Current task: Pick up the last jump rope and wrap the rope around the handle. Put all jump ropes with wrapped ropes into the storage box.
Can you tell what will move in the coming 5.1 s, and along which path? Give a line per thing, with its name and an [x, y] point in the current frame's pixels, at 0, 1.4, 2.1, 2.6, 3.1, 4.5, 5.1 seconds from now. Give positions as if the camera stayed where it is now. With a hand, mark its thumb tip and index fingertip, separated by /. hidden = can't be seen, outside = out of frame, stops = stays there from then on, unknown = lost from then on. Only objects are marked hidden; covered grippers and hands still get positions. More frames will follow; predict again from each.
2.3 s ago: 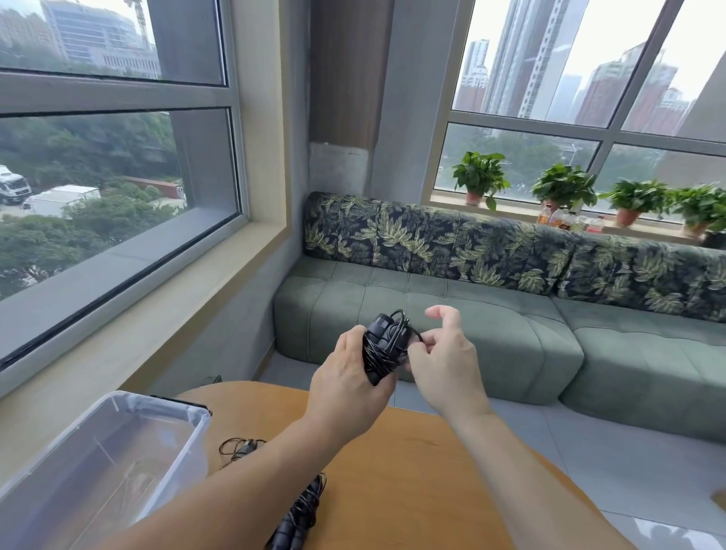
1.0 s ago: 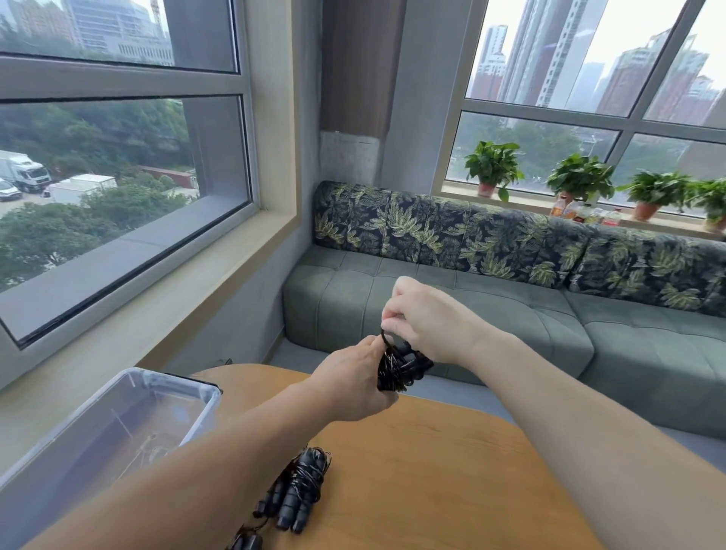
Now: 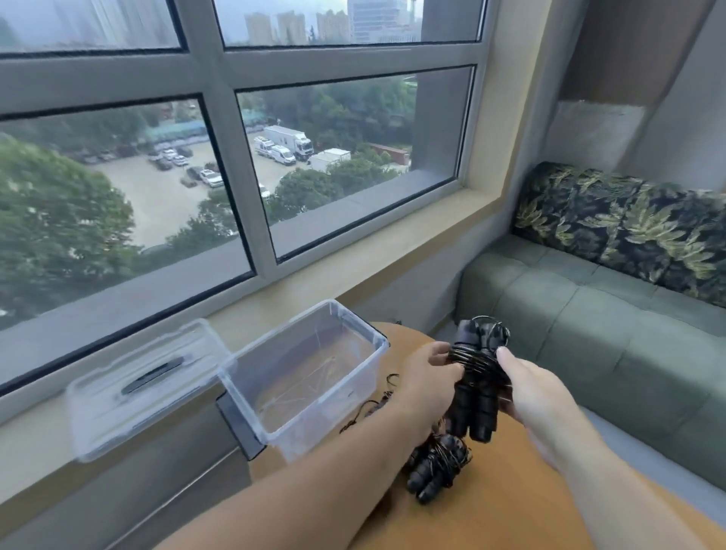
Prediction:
black jump rope: [476, 374] [333, 371] [336, 370] [335, 362] stops
black jump rope: hidden hidden hidden hidden [400, 385] [306, 364] [309, 360]
left hand: [457, 365]/[455, 346] [319, 374]/[326, 363] [323, 360]/[325, 358] [421, 364]/[423, 366] [390, 391]/[388, 392] [311, 385]/[316, 380] [311, 386]/[312, 386]
right hand: [496, 350]/[478, 364] [334, 351]/[333, 348] [337, 338]/[336, 341] [450, 369]/[443, 370] [401, 409]/[402, 417] [318, 373]/[318, 381] [322, 368]/[321, 377]

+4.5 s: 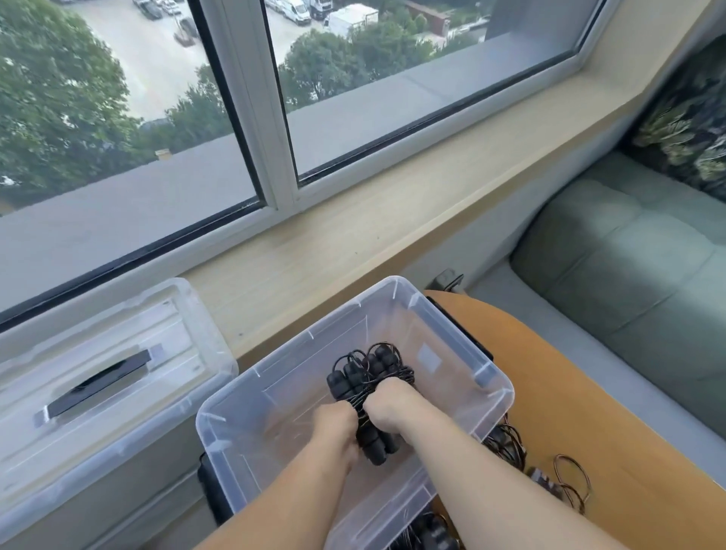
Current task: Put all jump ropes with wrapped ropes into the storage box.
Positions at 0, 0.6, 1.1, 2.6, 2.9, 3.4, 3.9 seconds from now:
black jump rope: hidden hidden hidden [478, 371] [342, 420] [330, 448] [345, 472]
left hand: [360, 418]/[366, 408] [359, 419]/[361, 419] [600, 455]/[607, 462] [455, 372]/[441, 346] [325, 434]/[333, 428] [319, 450]/[330, 441] [327, 418]/[318, 407]
right hand: [373, 406]/[370, 410] [383, 404]/[377, 410] [619, 434]/[600, 442] [515, 377]/[494, 378] [369, 402]/[360, 403] [347, 435]/[350, 431] [379, 393]/[372, 400]

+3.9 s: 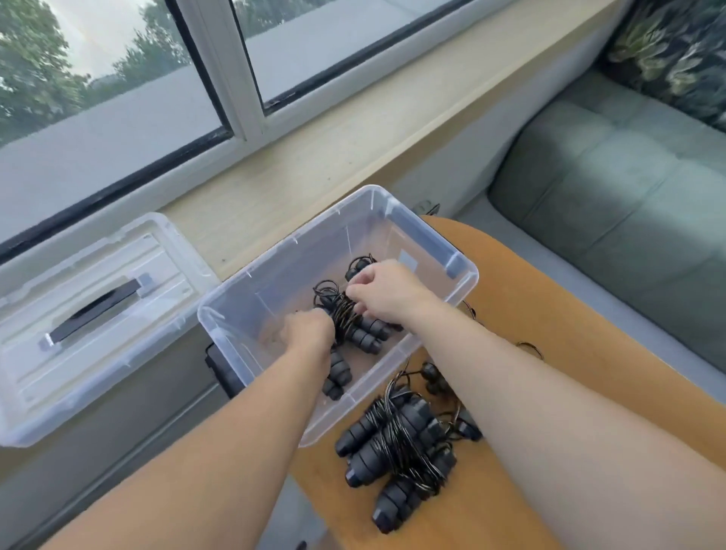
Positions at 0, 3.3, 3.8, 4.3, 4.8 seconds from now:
black jump rope: [413, 485] [413, 485] [413, 485] [436, 497] [480, 519]
left hand: [312, 321]/[305, 316] [317, 288]/[332, 295] [442, 434]/[445, 440] [440, 487]/[412, 469] [487, 463]/[445, 485]
right hand: [356, 291]/[351, 298] [345, 315]/[338, 325] [489, 435]/[477, 438] [442, 502]/[439, 502] [485, 483]/[475, 514]

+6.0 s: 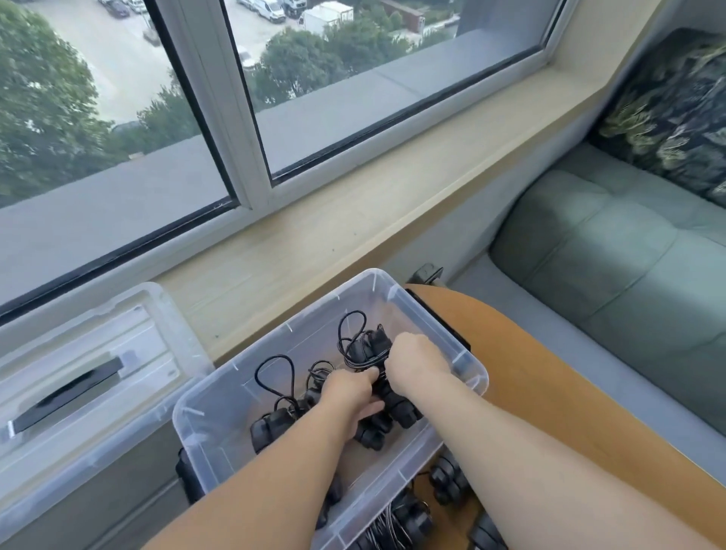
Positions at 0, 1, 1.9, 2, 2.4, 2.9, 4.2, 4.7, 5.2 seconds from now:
black jump rope: hidden [533, 512] [630, 447] [568, 396] [351, 378] [344, 404] [332, 400] stops
black jump rope: [449, 476] [449, 476] [449, 476] [449, 476] [449, 476] [449, 476] [504, 451] [520, 450] [516, 351]
left hand: [380, 371]/[378, 377] [529, 503]/[514, 501] [609, 470]/[615, 433] [549, 424]/[547, 391] [354, 404]/[350, 395] [337, 427]/[331, 427] [494, 463]/[484, 440] [499, 461]/[492, 436] [490, 364]/[475, 327]
right hand: [402, 365]/[403, 359] [569, 493]/[559, 494] [641, 463]/[624, 436] [593, 404]/[581, 382] [366, 372]/[368, 374] [355, 394]/[368, 397] [508, 463]/[506, 469] [521, 462]/[511, 456] [530, 347]/[526, 332]

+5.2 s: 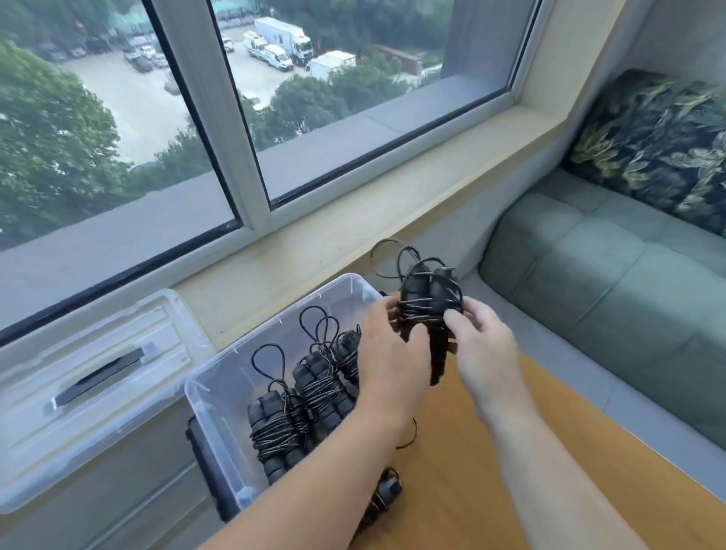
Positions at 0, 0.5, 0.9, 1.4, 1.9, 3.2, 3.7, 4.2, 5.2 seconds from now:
black jump rope: [429, 310] [365, 353] [365, 355] [365, 346] stops
black jump rope: [380, 497] [380, 497] [380, 497] [380, 497] [374, 492] [302, 401] [298, 410] [310, 421] [308, 421]
left hand: [418, 325]/[408, 299] [355, 349]/[352, 357] [349, 347]/[342, 363] [416, 367]/[420, 369] [372, 493]/[362, 473] [288, 390]/[291, 403] unknown
right hand: [447, 312]/[441, 299] [388, 344]/[384, 349] [381, 343]/[378, 345] [434, 352]/[419, 353] [400, 498]/[400, 495] [298, 371]/[309, 358] [298, 385]/[311, 371] [306, 390]/[313, 377] [298, 392]/[312, 374]

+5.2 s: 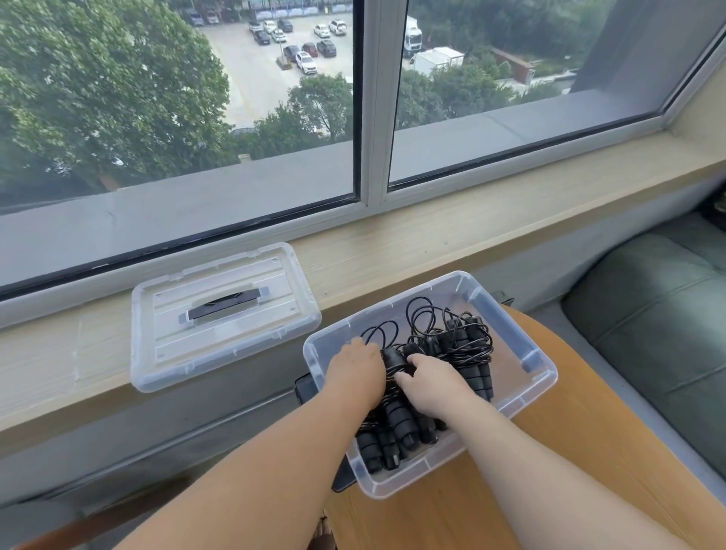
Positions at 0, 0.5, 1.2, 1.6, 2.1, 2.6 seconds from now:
clear plastic lid with black handle: [223, 312] [223, 312] [220, 305] [226, 311] [251, 280] [410, 327]
left hand: [369, 366]/[370, 354] [350, 310]/[354, 340] [164, 318]/[175, 319] [146, 330]/[130, 335] [144, 302]/[145, 314] [301, 353]/[293, 352]
right hand: [400, 368]/[410, 356] [371, 301]/[365, 327] [276, 287]/[271, 299] [295, 289]/[301, 295] [334, 249]/[338, 259] [511, 293]/[504, 305]

